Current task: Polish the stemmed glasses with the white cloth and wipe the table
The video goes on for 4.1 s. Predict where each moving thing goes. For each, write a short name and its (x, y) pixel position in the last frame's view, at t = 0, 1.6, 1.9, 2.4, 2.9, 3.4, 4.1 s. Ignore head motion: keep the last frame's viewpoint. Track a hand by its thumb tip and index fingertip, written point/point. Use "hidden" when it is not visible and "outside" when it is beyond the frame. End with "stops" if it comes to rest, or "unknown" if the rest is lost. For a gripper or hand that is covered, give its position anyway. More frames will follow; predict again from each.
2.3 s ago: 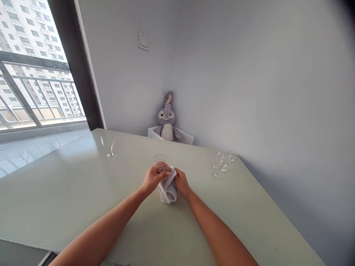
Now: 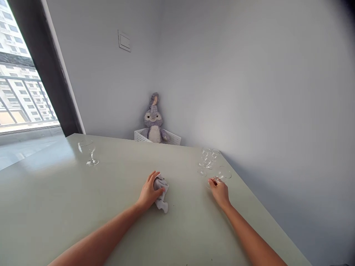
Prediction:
white cloth: (161, 194) (157, 183) (162, 186) (170, 180) (177, 175) (180, 178) (161, 196)
clear stemmed glass: (221, 174) (214, 165) stops
clear stemmed glass: (88, 152) (87, 150) (91, 151) (137, 156) (143, 162) (149, 168) (159, 179)
left hand: (162, 188)/(160, 174) (101, 153)/(85, 151) (103, 153)/(96, 153) (144, 162)/(141, 160) (145, 169)/(142, 167) (153, 174)/(147, 165) (160, 183)/(158, 172)
right hand: (209, 180)/(208, 182) (158, 189)/(155, 191) (165, 186)/(163, 186) (176, 173)/(176, 173) (182, 170)/(182, 172) (184, 168)/(182, 166) (162, 189)/(158, 179)

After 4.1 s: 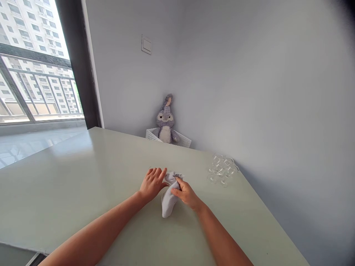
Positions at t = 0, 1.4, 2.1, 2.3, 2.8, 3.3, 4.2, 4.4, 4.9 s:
white cloth: (170, 196) (177, 200) (177, 188) (171, 192) (177, 183) (172, 173) (165, 185) (166, 188) (170, 205)
clear stemmed glass: (170, 178) (175, 185) (175, 179) (172, 181) (169, 181) (169, 180) (178, 170) (181, 171) (168, 176)
left hand: (169, 183)/(168, 171) (171, 188)/(166, 196) (168, 181)/(171, 176) (167, 182)/(165, 183) (164, 182)/(158, 188) (163, 182)/(159, 187) (171, 182)/(171, 167) (175, 185)/(176, 172) (172, 186)/(175, 179)
right hand: (171, 189)/(168, 179) (179, 195)/(178, 189) (178, 182)/(177, 180) (173, 185)/(172, 182) (181, 187)/(173, 178) (166, 193)/(162, 179) (181, 176)/(170, 174) (176, 178)/(170, 177) (171, 189)/(166, 192)

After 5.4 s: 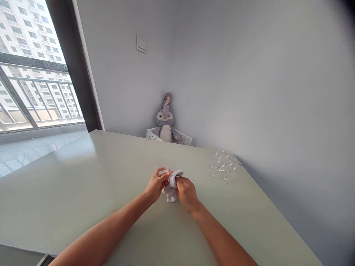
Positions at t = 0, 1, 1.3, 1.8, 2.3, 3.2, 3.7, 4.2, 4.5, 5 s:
white cloth: (172, 185) (179, 185) (176, 187) (164, 202) (164, 202) (174, 202) (174, 203) (166, 201) (170, 198) (173, 186)
clear stemmed glass: (165, 174) (162, 168) (162, 176) (151, 163) (179, 182) (228, 175) stops
left hand: (170, 172)/(167, 169) (171, 174)/(165, 170) (173, 179)/(168, 175) (164, 168)/(158, 166) (179, 191)/(176, 173) (175, 192)/(178, 179) (175, 188)/(176, 178) (163, 183)/(168, 173) (162, 185)/(171, 176) (151, 175)/(163, 168)
right hand: (177, 184)/(171, 182) (177, 178)/(174, 177) (175, 179)/(173, 183) (171, 185)/(169, 180) (179, 180)/(176, 181) (223, 182)/(223, 189) (225, 186)/(226, 185) (170, 196)/(169, 189) (175, 195)/(174, 195) (170, 223)/(169, 222)

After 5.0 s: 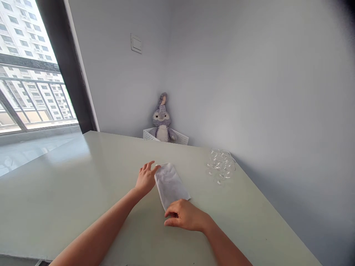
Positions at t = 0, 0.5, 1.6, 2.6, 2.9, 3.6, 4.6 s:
white cloth: (171, 185) (178, 183) (130, 145) (127, 172) (175, 217) (38, 195) (196, 217)
left hand: (149, 175)/(160, 168) (183, 198)/(181, 178) (137, 152)/(136, 147) (132, 182)/(134, 172) (172, 241)/(183, 219) (65, 197)/(55, 197) (168, 192)/(173, 190)
right hand: (169, 221)/(167, 220) (156, 239)/(157, 238) (158, 238)/(160, 241) (160, 240)/(161, 248) (186, 188)/(185, 198) (186, 183)/(187, 193) (188, 194)/(188, 203)

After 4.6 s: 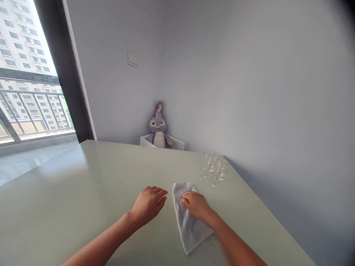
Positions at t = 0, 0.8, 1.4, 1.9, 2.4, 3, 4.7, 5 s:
clear stemmed glass: (221, 170) (221, 170) (221, 170) (221, 170) (221, 170) (221, 170) (221, 170) (214, 168)
clear stemmed glass: (217, 175) (215, 176) (180, 171) (141, 163) (117, 152) stops
clear stemmed glass: (207, 168) (207, 168) (207, 168) (207, 168) (207, 168) (190, 164) (109, 159) (109, 159)
left hand: (164, 197)/(169, 194) (170, 218)/(179, 204) (175, 189)/(178, 179) (141, 172)/(142, 173) (120, 159)/(120, 159) (136, 166)/(135, 163) (106, 169)/(104, 165) (134, 176)/(135, 173)
right hand: (184, 198)/(185, 207) (211, 182)/(212, 182) (174, 181)/(175, 180) (179, 188)/(177, 186) (211, 181)/(212, 178) (185, 170)/(185, 169) (216, 177)/(219, 174) (207, 174)/(207, 171)

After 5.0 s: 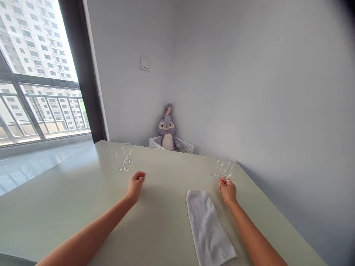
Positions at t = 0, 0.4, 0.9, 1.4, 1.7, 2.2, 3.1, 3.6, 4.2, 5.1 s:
clear stemmed glass: (227, 174) (175, 176) (118, 168) (115, 167) stops
clear stemmed glass: (220, 166) (220, 166) (220, 166) (220, 166) (217, 166) (163, 178) (108, 173) (105, 175) (104, 176) (103, 178)
clear stemmed glass: (230, 166) (230, 166) (230, 166) (230, 166) (230, 166) (230, 166) (230, 166) (230, 170) (218, 169) (138, 172)
left hand: (144, 178)/(145, 175) (176, 187)/(178, 184) (124, 172)/(124, 171) (117, 174)/(118, 170) (105, 175)/(103, 171) (166, 188)/(168, 184) (117, 177)/(115, 177) (110, 184)/(107, 176) (108, 185)/(106, 178) (144, 173)/(144, 174)
right hand: (219, 180)/(219, 177) (174, 189)/(172, 176) (210, 185)/(209, 178) (218, 178)/(222, 173) (211, 172)/(213, 169) (167, 187)/(166, 174) (216, 184)/(217, 180) (224, 175)/(229, 171) (211, 174)/(213, 173) (184, 197)/(180, 189)

